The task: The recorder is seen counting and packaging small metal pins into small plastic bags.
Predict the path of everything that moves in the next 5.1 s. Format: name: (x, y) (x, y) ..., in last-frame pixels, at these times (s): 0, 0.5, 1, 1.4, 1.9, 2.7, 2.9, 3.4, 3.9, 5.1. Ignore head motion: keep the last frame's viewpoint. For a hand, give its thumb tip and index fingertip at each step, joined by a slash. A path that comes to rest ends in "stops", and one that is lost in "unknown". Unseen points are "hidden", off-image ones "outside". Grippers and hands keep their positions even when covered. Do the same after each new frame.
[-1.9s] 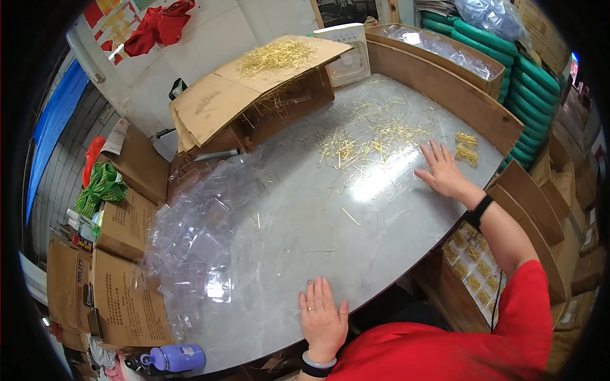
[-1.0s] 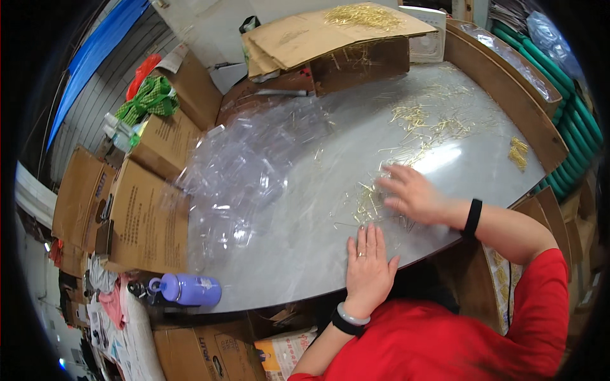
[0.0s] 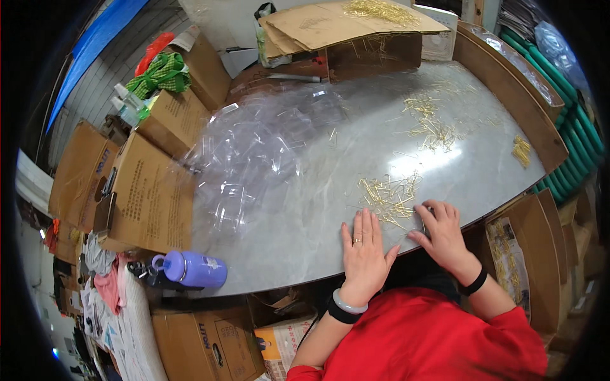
bunch of gold metal pins: (388, 198) (388, 198) (388, 198) (388, 198) (388, 198) (374, 202) (375, 205) (377, 203) (381, 215) (394, 222)
left hand: (396, 245)/(373, 215) (396, 255)/(382, 222) (392, 251)/(377, 219) (378, 248)/(359, 225) (382, 244)/(382, 235) (377, 250)/(347, 201) (386, 256)/(356, 211) (392, 242)/(370, 211) (393, 241)/(371, 211) (393, 242)/(375, 208)
right hand: (415, 230)/(418, 206) (425, 195)/(413, 179) (426, 181)/(417, 169) (412, 228)/(414, 219) (427, 182)/(421, 179) (405, 229)/(395, 217) (414, 190)/(417, 181) (407, 211)/(400, 207) (392, 204)/(381, 194) (414, 207)/(399, 198)

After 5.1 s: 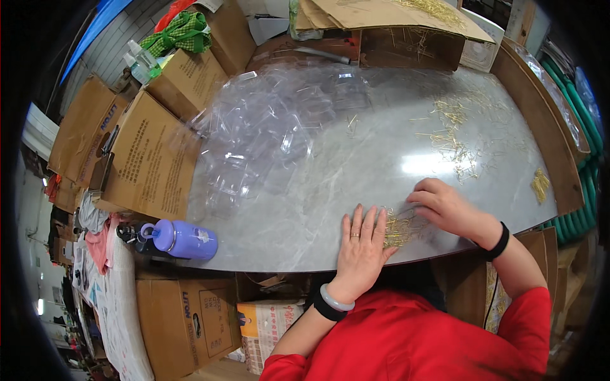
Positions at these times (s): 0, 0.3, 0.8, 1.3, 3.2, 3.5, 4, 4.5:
bunch of gold metal pins: (399, 229) (403, 228) (398, 229) (373, 241) (368, 238) (379, 240) (397, 234) (400, 238)
left hand: (393, 248)/(383, 209) (396, 249)/(387, 211) (396, 245)/(388, 208) (374, 258)/(362, 214) (364, 249)/(361, 225) (374, 257)/(368, 228) (391, 253)/(390, 215) (393, 256)/(398, 220)
right hand: (422, 217)/(409, 204) (431, 231)/(427, 217) (406, 232)/(403, 207) (384, 260)/(381, 218) (386, 258)/(382, 233) (386, 256)/(384, 225) (414, 230)/(411, 201) (420, 246)/(416, 218)

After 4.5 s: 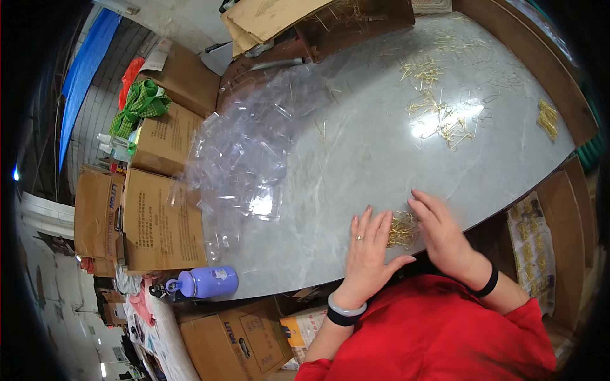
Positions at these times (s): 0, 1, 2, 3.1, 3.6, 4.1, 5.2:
bunch of gold metal pins: (401, 229) (393, 226) (389, 232) (374, 240) (380, 234) (385, 230) (406, 230)
left hand: (399, 249)/(392, 212) (393, 244)/(380, 216) (396, 246)/(379, 215) (370, 258)/(348, 223) (383, 253)/(372, 223) (384, 243)/(372, 222) (398, 251)/(387, 210)
right hand: (425, 232)/(410, 206) (425, 232)/(411, 208) (405, 243)/(394, 217) (398, 251)/(382, 229) (397, 243)/(386, 227) (402, 239)/(388, 219) (417, 238)/(407, 201)

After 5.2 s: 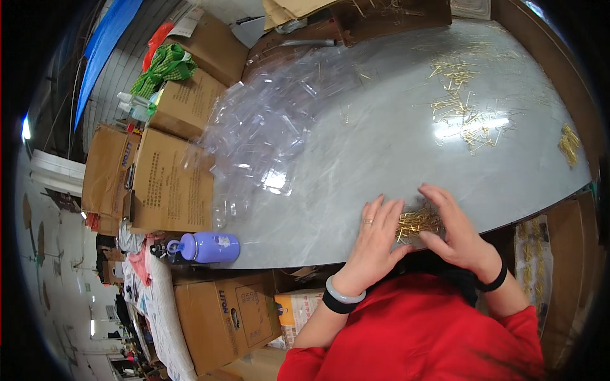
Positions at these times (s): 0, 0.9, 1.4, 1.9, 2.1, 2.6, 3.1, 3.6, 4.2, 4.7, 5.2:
bunch of gold metal pins: (416, 224) (416, 222) (412, 225) (416, 224) (413, 223) (405, 228) (396, 228) (401, 220) (402, 215) (407, 211) (404, 216)
clear plastic blister tray: hidden hidden hidden hidden hidden hidden hidden hidden (290, 137) (335, 209) (351, 216)
left hand: (405, 245)/(401, 201) (411, 235)/(401, 203) (410, 236)/(403, 205) (411, 237)/(403, 207) (411, 238)/(402, 207) (407, 239)/(395, 202) (394, 245)/(376, 198) (396, 234)/(390, 208) (295, 165)/(289, 160) (318, 225)/(316, 208) (335, 224)/(334, 228)
right hand: (425, 234)/(422, 194) (434, 213)/(428, 199) (430, 217)/(423, 208) (444, 243)/(439, 225) (434, 242)/(432, 217) (410, 242)/(413, 208) (410, 240)/(402, 217) (426, 228)/(409, 208) (421, 221)/(411, 206) (423, 220)/(415, 203) (423, 227)/(411, 207)

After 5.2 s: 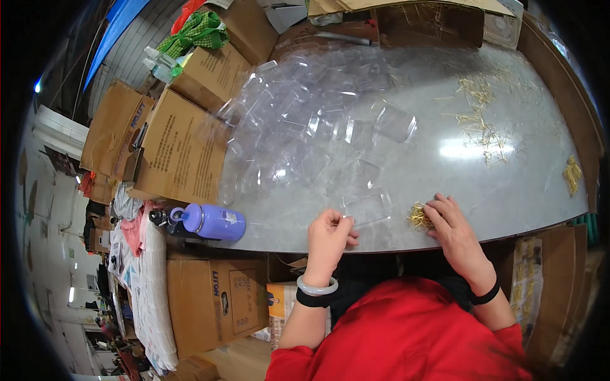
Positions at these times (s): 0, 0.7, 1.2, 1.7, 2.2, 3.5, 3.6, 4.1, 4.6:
bunch of gold metal pins: (419, 216) (408, 218) (389, 272) (396, 228) (395, 228) (412, 231) (417, 231) stops
clear plastic blister tray: (367, 210) (401, 269) (390, 270) (398, 229) (397, 231) (412, 232) (418, 232) stops
left hand: (350, 216)/(348, 219) (385, 276)/(381, 279) (383, 281)/(380, 283) (381, 236)/(375, 233) (388, 242)/(380, 211) (403, 246)/(397, 216) (414, 245)/(409, 209) stops
right hand: (436, 229)/(428, 208) (432, 229)/(419, 209) (412, 281)/(398, 266) (416, 237)/(404, 220) (420, 238)/(404, 221) (427, 244)/(433, 208) (439, 242)/(444, 216) (438, 231)/(442, 222) (439, 232)/(441, 232)

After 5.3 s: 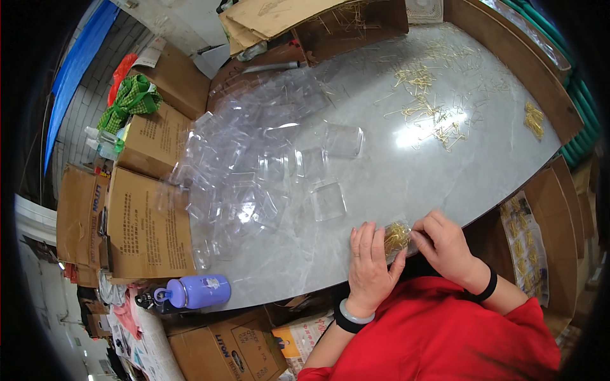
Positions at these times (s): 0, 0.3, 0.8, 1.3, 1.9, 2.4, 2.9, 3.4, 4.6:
bunch of gold metal pins: (396, 237) (393, 238) (394, 239) (388, 242) (386, 243) (386, 242) (390, 244) (384, 243) (383, 242)
clear plastic blister tray: (397, 240) (395, 240) (395, 241) (387, 244) stops
left hand: (402, 249)/(381, 227) (400, 250)/(381, 227) (400, 251)/(382, 226) (393, 252)/(378, 231) (389, 252)/(375, 233) (384, 254)/(374, 235) (391, 254)/(377, 230) (398, 255)/(370, 225) (368, 259)/(348, 222)
right hand: (415, 234)/(417, 231) (412, 233)/(414, 228) (407, 230)/(411, 231) (402, 234)/(404, 226) (401, 239)/(405, 234) (402, 241)/(400, 231) (396, 246)/(395, 224) (396, 245)/(393, 233) (391, 260)/(383, 221)

